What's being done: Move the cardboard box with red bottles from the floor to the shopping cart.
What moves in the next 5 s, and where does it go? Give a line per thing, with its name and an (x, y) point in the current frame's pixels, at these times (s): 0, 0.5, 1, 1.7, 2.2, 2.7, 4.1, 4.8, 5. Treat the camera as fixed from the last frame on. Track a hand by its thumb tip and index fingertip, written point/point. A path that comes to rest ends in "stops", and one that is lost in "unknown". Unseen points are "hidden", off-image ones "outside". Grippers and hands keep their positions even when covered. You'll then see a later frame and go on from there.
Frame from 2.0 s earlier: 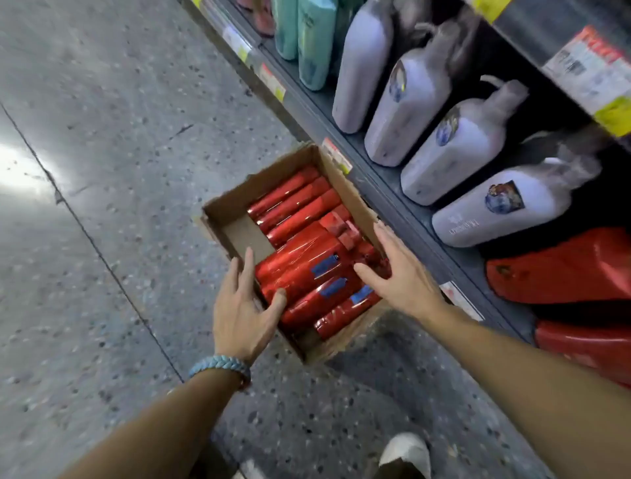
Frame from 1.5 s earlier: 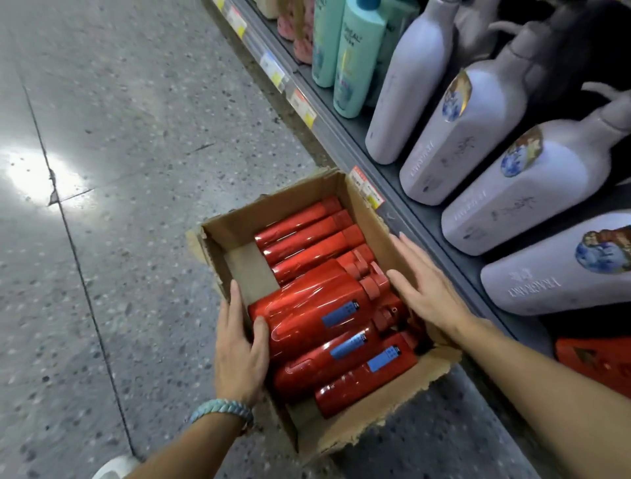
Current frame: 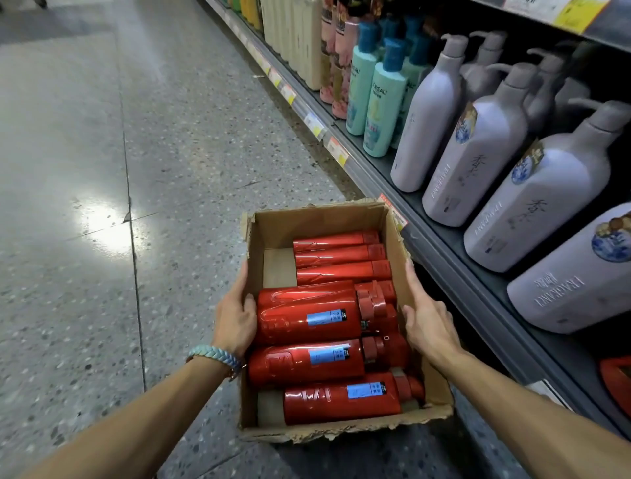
cardboard box: (335, 318) (303, 278) outside hidden hidden outside outside outside outside
left hand: (249, 294)/(247, 257) (200, 257)/(198, 215) outside unknown
right hand: (407, 304)/(419, 254) (395, 258)/(397, 188) outside unknown

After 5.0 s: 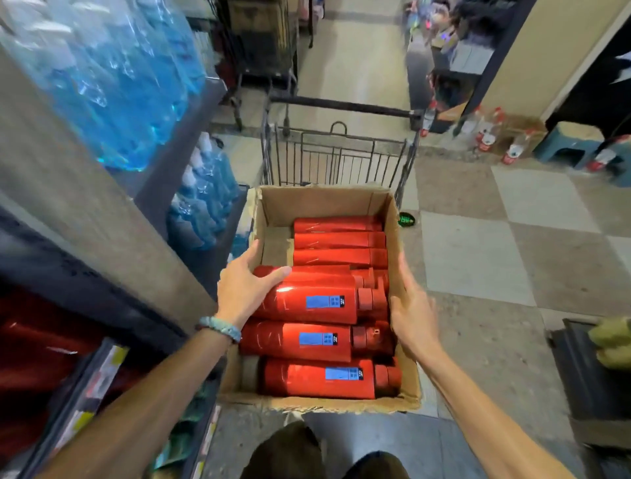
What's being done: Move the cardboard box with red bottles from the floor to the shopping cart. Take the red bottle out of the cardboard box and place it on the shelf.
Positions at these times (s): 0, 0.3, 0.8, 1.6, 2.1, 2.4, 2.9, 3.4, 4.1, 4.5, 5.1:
cardboard box: (323, 298) (320, 251) (323, 230) hidden hidden (309, 259) (308, 268) stops
red pump bottle: (311, 302) (311, 302) (311, 302) (311, 302) (311, 302) (311, 302) (311, 302) (311, 302) (286, 330) (283, 323) (276, 322)
red pump bottle: (301, 341) (301, 341) (301, 341) (301, 341) (301, 341) (301, 341) (301, 341) (301, 341) (301, 341) (296, 311) (301, 299)
left hand: (292, 267)/(260, 237) (293, 241)/(268, 216) (294, 246)/(274, 228) unknown
right hand: (397, 298)/(402, 241) (377, 273)/(380, 229) (361, 267)/(369, 233) unknown

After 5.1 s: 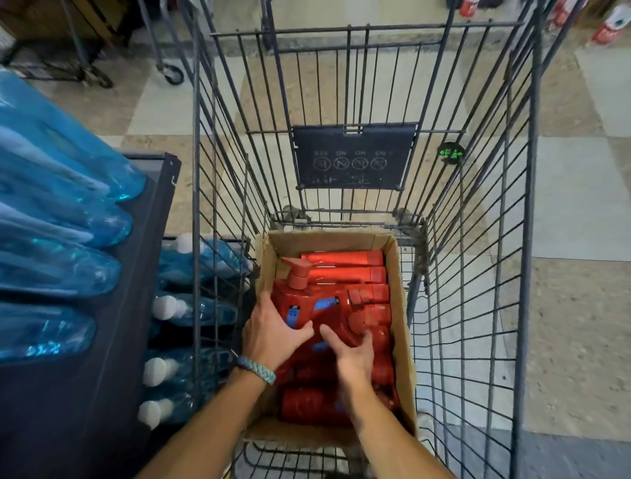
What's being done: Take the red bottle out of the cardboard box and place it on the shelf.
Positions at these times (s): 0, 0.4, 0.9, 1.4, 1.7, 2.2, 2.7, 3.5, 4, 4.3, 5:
red pump bottle: (320, 351) (364, 348) hidden hidden hidden hidden hidden hidden hidden hidden hidden
left hand: (314, 322)/(275, 293) (318, 318)/(263, 284) unknown
right hand: (321, 329)/(353, 319) (333, 324)/(362, 285) unknown

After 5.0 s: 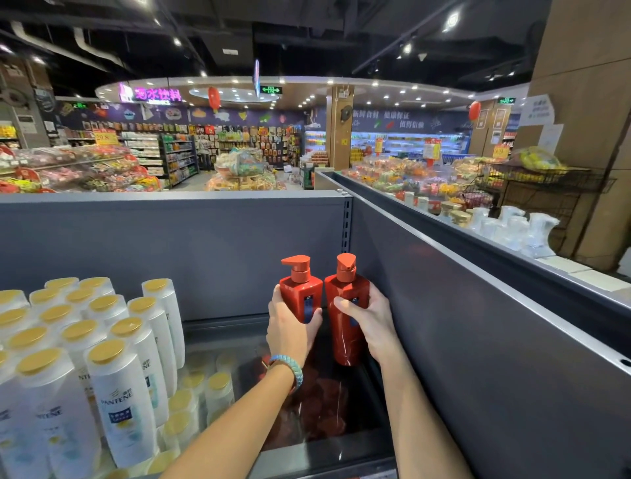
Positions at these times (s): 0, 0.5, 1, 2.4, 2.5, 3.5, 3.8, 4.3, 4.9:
left hand: (321, 306)/(280, 284) (313, 365)/(280, 347) (315, 392)/(292, 390) (317, 393)/(296, 389) (316, 392)/(295, 389) (317, 392)/(296, 385) (314, 385)/(296, 364) (311, 389)/(289, 335) outside
right hand: (335, 301)/(342, 285) (335, 304)/(341, 288) (336, 305)/(346, 287) (342, 296)/(359, 278) (342, 296)/(358, 279) (335, 306)/(364, 287) (337, 306)/(373, 288) (337, 368)/(377, 309) outside

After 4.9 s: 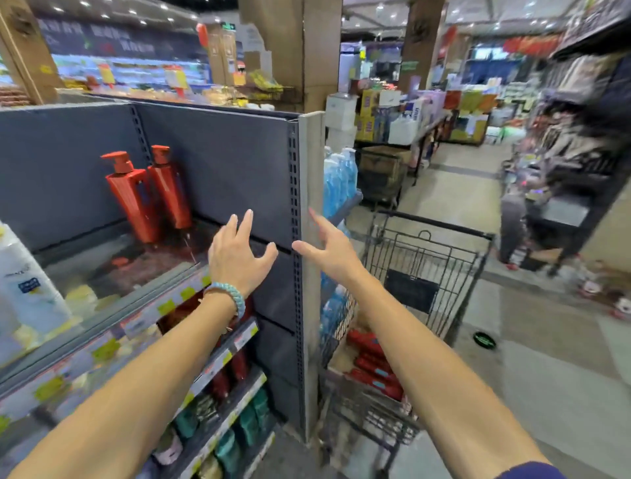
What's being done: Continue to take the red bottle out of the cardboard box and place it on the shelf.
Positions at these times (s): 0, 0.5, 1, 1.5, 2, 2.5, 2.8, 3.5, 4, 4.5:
red pump bottle: (367, 342) (367, 342) (367, 342) (367, 342) (367, 342) (371, 347) (366, 354) (365, 358) (365, 355) (358, 350)
red pump bottle: (375, 383) (375, 383) (375, 383) (375, 383) (375, 383) (368, 380) (366, 380) (368, 375) (372, 370) (374, 349)
left hand: (272, 244)/(246, 210) (409, 267)/(394, 238) (401, 297)/(391, 271) (371, 353)/(369, 329) (376, 358)/(377, 331) (373, 359)/(379, 334) (365, 361)/(373, 345) (368, 364)/(364, 348) (369, 361)/(364, 347) (365, 356)/(356, 342)
right hand: (292, 242)/(310, 207) (435, 287)/(453, 260) (416, 310)/(423, 286) (378, 374)/(383, 352) (370, 392)/(372, 368) (368, 397)/(371, 384) (367, 398)/(372, 390) (382, 394)/(375, 377) (384, 390)/(383, 376) (375, 361)/(376, 346)

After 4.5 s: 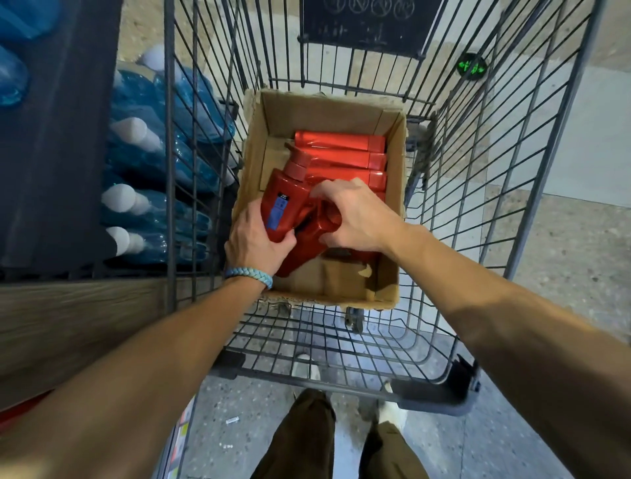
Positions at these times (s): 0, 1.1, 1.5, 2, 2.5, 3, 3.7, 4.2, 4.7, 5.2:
red pump bottle: (277, 212) (267, 220) (268, 224) (251, 162) hidden hidden hidden hidden hidden hidden
red pump bottle: (311, 240) (295, 238) (306, 239) (395, 188) hidden hidden hidden hidden hidden hidden
left hand: (294, 231)/(265, 204) (289, 234)/(256, 214) (291, 235)/(244, 208) (306, 174)/(220, 137) unknown
right hand: (319, 242)/(314, 198) (283, 232)/(310, 216) (285, 234)/(312, 209) (345, 175)/(362, 110) unknown

